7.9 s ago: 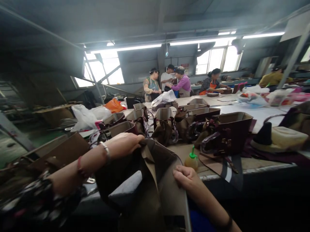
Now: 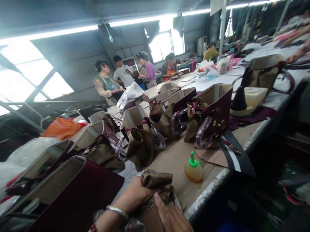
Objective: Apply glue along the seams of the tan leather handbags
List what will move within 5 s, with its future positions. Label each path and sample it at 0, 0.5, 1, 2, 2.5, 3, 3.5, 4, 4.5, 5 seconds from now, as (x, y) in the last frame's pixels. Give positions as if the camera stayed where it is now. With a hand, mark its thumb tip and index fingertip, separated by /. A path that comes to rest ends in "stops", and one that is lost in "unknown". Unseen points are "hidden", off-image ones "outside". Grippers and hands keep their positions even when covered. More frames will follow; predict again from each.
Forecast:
tan leather handbag with olive lining: (150, 213) (152, 226) outside (143, 231) (147, 231) (150, 217) (153, 206) (157, 220) (161, 218) (163, 216)
glue bottle with green nozzle: (194, 170) (194, 170) (194, 170) (194, 170) (194, 170) (191, 170) (216, 189) (235, 209) (224, 194) (212, 185)
left hand: (164, 191)/(161, 183) (166, 174)/(167, 174) (155, 173)/(157, 170) (163, 192)/(164, 183) (164, 180)/(164, 174) unknown
right hand: (160, 215)/(156, 199) outside/(169, 202) (167, 209)/(167, 187) (164, 184)/(162, 182) (206, 185)/(209, 177) (191, 173)/(192, 159) (211, 196)/(208, 176) (231, 221)/(221, 193) (221, 199)/(210, 178) (214, 186)/(199, 179)

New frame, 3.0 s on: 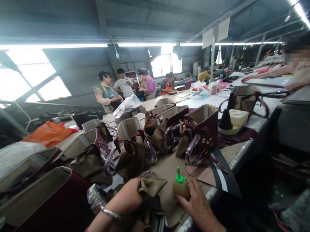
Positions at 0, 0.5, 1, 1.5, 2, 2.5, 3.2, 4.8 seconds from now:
tan leather handbag with olive lining: outside (138, 230) outside outside outside outside outside outside
glue bottle with green nozzle: (181, 188) (204, 211) outside (210, 216) (199, 205) (196, 203) (196, 202) (198, 210)
right hand: (181, 192)/(182, 176) (198, 218)/(196, 195) outside/(208, 215) (207, 221)/(197, 197) (201, 206)/(187, 197) (201, 201)/(184, 196) (195, 202)/(186, 195) (196, 204)/(187, 196)

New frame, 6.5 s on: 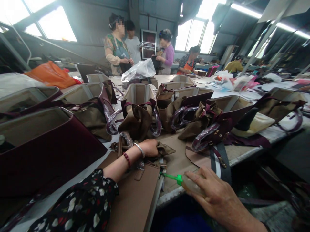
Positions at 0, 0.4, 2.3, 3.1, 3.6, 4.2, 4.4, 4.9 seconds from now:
tan leather handbag with olive lining: (135, 195) (135, 198) (129, 207) (124, 213) (120, 217) (136, 189) (137, 187) (137, 186)
glue bottle with green nozzle: (193, 186) (193, 197) outside outside outside outside (198, 228) (187, 225)
right hand: (192, 188)/(186, 177) (193, 201)/(184, 189) outside/(179, 225) outside outside outside/(199, 221) (201, 231)/(191, 211) (190, 230)/(182, 212)

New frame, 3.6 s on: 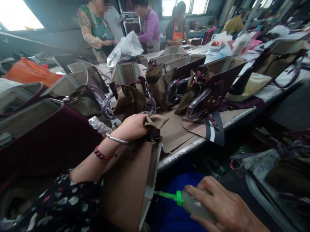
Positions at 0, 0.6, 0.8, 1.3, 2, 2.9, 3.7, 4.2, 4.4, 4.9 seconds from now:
tan leather handbag with olive lining: (130, 175) (136, 152) (137, 151) (137, 150) (139, 132) (138, 139) (137, 141) (136, 142) (135, 143) (128, 150)
glue bottle with green nozzle: (196, 204) (200, 177) (193, 173) (185, 173) (191, 152) (192, 154) (188, 162) (190, 155) (187, 165) (188, 164)
left hand: (150, 126)/(150, 126) (146, 117)/(147, 113) (147, 118)/(148, 113) (148, 120)/(148, 114) (149, 116)/(153, 115) (150, 125)/(153, 124) (148, 128)/(152, 130) (147, 129)/(151, 131) (146, 130)/(151, 131) (141, 136)/(146, 138)
right hand: (197, 206)/(185, 190) (201, 180)/(193, 166) (196, 175)/(187, 163) (189, 177)/(180, 165) (193, 154)/(187, 144) (193, 156)/(186, 146) (193, 166)/(184, 155) (190, 157)/(186, 147) (191, 169)/(183, 156) (192, 166)/(184, 155)

